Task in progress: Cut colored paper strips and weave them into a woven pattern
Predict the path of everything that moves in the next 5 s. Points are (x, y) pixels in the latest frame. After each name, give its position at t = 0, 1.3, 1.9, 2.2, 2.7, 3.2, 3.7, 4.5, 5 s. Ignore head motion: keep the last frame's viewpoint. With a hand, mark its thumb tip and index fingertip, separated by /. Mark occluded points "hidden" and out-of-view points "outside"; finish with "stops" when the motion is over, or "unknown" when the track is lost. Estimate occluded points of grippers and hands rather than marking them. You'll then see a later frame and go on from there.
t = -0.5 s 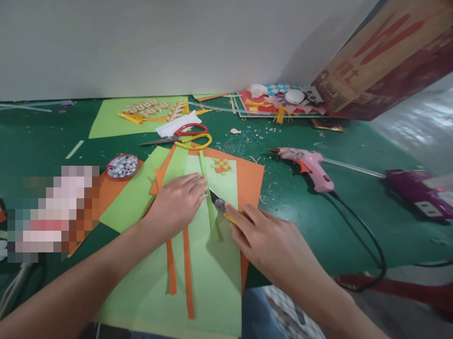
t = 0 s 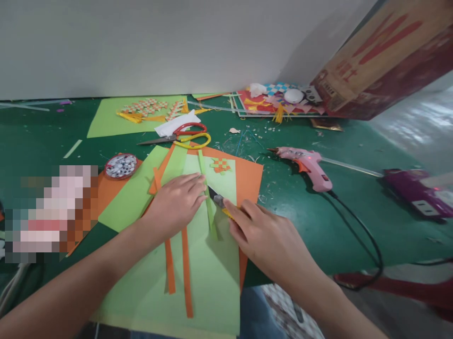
yellow utility knife: (228, 211) (279, 246) (273, 246) (261, 226) (236, 211) (232, 209) (231, 204) (226, 196) (228, 211)
green paper strip: (208, 201) (213, 208) (212, 207) (212, 208) (212, 207) (212, 208) (212, 207) (212, 206) (215, 218)
left hand: (205, 193)/(205, 188) (203, 197)/(204, 198) (204, 198)/(205, 198) (202, 196)/(205, 197) (203, 195)/(206, 196) (202, 195)/(205, 197) (204, 195)/(205, 202) (203, 195)/(204, 201) (210, 198)/(207, 185)
right hand: (237, 215)/(226, 201) (293, 249)/(258, 245) (282, 253)/(249, 249) (265, 232)/(241, 222) (247, 215)/(231, 203) (243, 213)/(228, 201) (241, 208)/(227, 196) (237, 202)/(224, 190) (241, 218)/(225, 204)

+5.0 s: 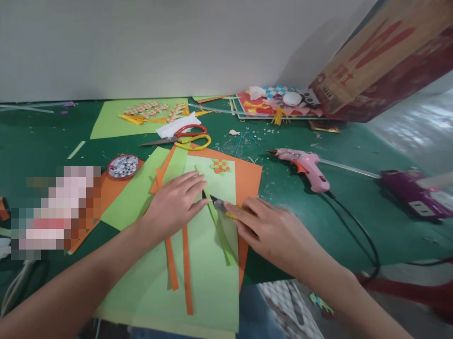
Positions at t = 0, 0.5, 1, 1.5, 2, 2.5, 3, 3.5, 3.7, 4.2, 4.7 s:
yellow utility knife: (228, 211) (227, 204) (225, 198) (223, 195) (223, 194) (222, 182) (232, 199) (253, 207) (250, 206) (252, 209) (254, 216)
left hand: (210, 198)/(208, 185) (210, 200)/(206, 183) (209, 200)/(206, 183) (209, 200)/(205, 183) (209, 201)/(201, 183) (209, 202)/(201, 186) (205, 197)/(201, 184) (199, 189)/(200, 185) stops
right hand: (240, 217)/(225, 204) (240, 209)/(224, 198) (236, 203)/(222, 193) (233, 200)/(220, 188) (234, 200)/(221, 189) (230, 192)/(221, 179) (242, 204)/(228, 192) (261, 212)/(240, 205) (256, 212)/(236, 203) (263, 216)/(241, 206) (266, 222)/(242, 212)

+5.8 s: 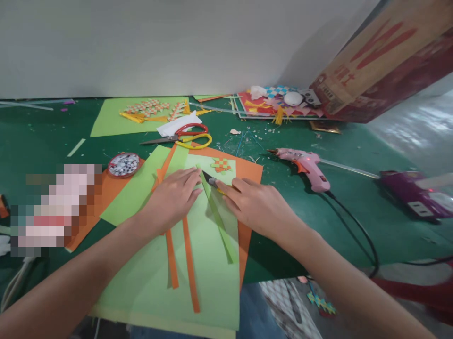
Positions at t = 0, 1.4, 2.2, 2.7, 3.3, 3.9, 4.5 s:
yellow utility knife: (219, 186) (218, 182) (215, 178) (213, 175) (213, 174) (212, 165) (217, 145)
green paper strip: (217, 214) (221, 212) (221, 211) (212, 191) (215, 190) (218, 193) (221, 215)
left hand: (200, 188)/(201, 185) (202, 189)/(201, 177) (202, 189)/(202, 174) (201, 190)/(203, 172) (205, 192)/(205, 180) (203, 192)/(205, 177) (195, 188)/(201, 184)
right hand: (226, 195)/(216, 182) (225, 190)/(214, 177) (223, 186)/(213, 173) (222, 185)/(212, 172) (222, 183)/(212, 173) (222, 176)/(213, 164) (216, 158)/(214, 145)

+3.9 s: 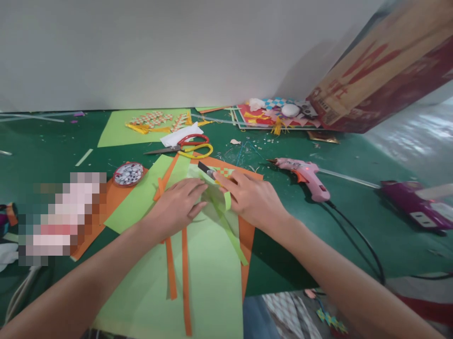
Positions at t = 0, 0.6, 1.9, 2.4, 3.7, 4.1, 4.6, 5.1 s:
yellow utility knife: (214, 176) (219, 158) (227, 167) stops
green paper strip: (221, 202) (224, 224) (230, 226) (202, 174) (206, 169) (217, 164) (220, 199) (227, 165)
left hand: (206, 201)/(207, 186) (198, 197)/(204, 193) (204, 201)/(205, 206) (204, 184)/(202, 183) (186, 167)/(188, 172) (189, 169)/(186, 177) (205, 185)/(194, 196) (194, 172)/(191, 181)
right hand: (225, 186)/(216, 173) (219, 168)/(216, 156) (204, 178)/(201, 184) (210, 159)/(215, 167) (236, 141)/(238, 158) (222, 179)/(229, 185) (221, 171)/(225, 177) (242, 158)/(244, 166)

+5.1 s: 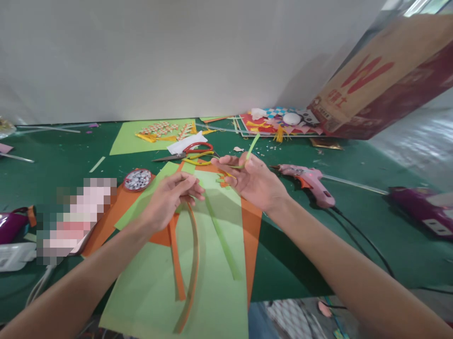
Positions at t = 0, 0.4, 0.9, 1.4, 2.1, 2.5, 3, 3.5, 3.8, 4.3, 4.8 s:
green paper strip: (230, 169) (216, 206) (210, 209) (210, 206) (209, 206) (206, 209) (209, 210) (204, 211) stops
left hand: (200, 176)/(197, 185) (197, 174)/(200, 182) (206, 190)/(197, 207) (205, 190)/(197, 209) (203, 191)/(191, 207) (202, 194)/(197, 211) (212, 192)/(214, 210) (215, 191)/(209, 204) (215, 191)/(207, 203) (215, 192)/(213, 202) (217, 193)/(215, 206)
right hand: (244, 163)/(247, 171) (218, 205)/(226, 206) (202, 206)/(217, 206) (201, 199)/(220, 203) (199, 199)/(220, 204) (201, 197)/(218, 199) (209, 190)/(217, 193) (209, 191)/(211, 194) stops

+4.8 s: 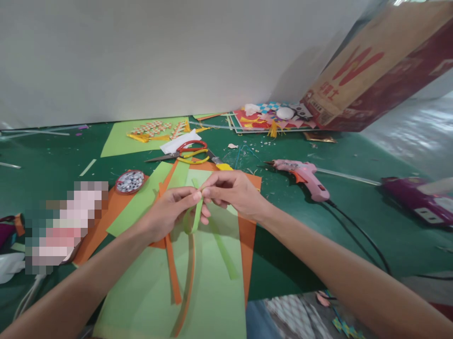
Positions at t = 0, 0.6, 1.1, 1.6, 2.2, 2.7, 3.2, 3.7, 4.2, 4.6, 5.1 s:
left hand: (208, 193)/(207, 206) (206, 194)/(204, 208) (206, 194)/(204, 209) (206, 194)/(206, 210) (207, 197)/(212, 214) (208, 197)/(203, 222) (203, 186)/(212, 203) (205, 189)/(209, 207) (205, 191)/(209, 208) (205, 192)/(208, 210) (207, 196)/(207, 213)
right hand: (201, 192)/(203, 194) (199, 197)/(204, 199) (198, 199)/(206, 200) (197, 199)/(206, 201) (196, 191)/(212, 196) (201, 184)/(214, 191) (201, 183)/(214, 190) (199, 183)/(211, 191) (197, 186)/(210, 192) (196, 183)/(210, 192) (199, 182)/(211, 190)

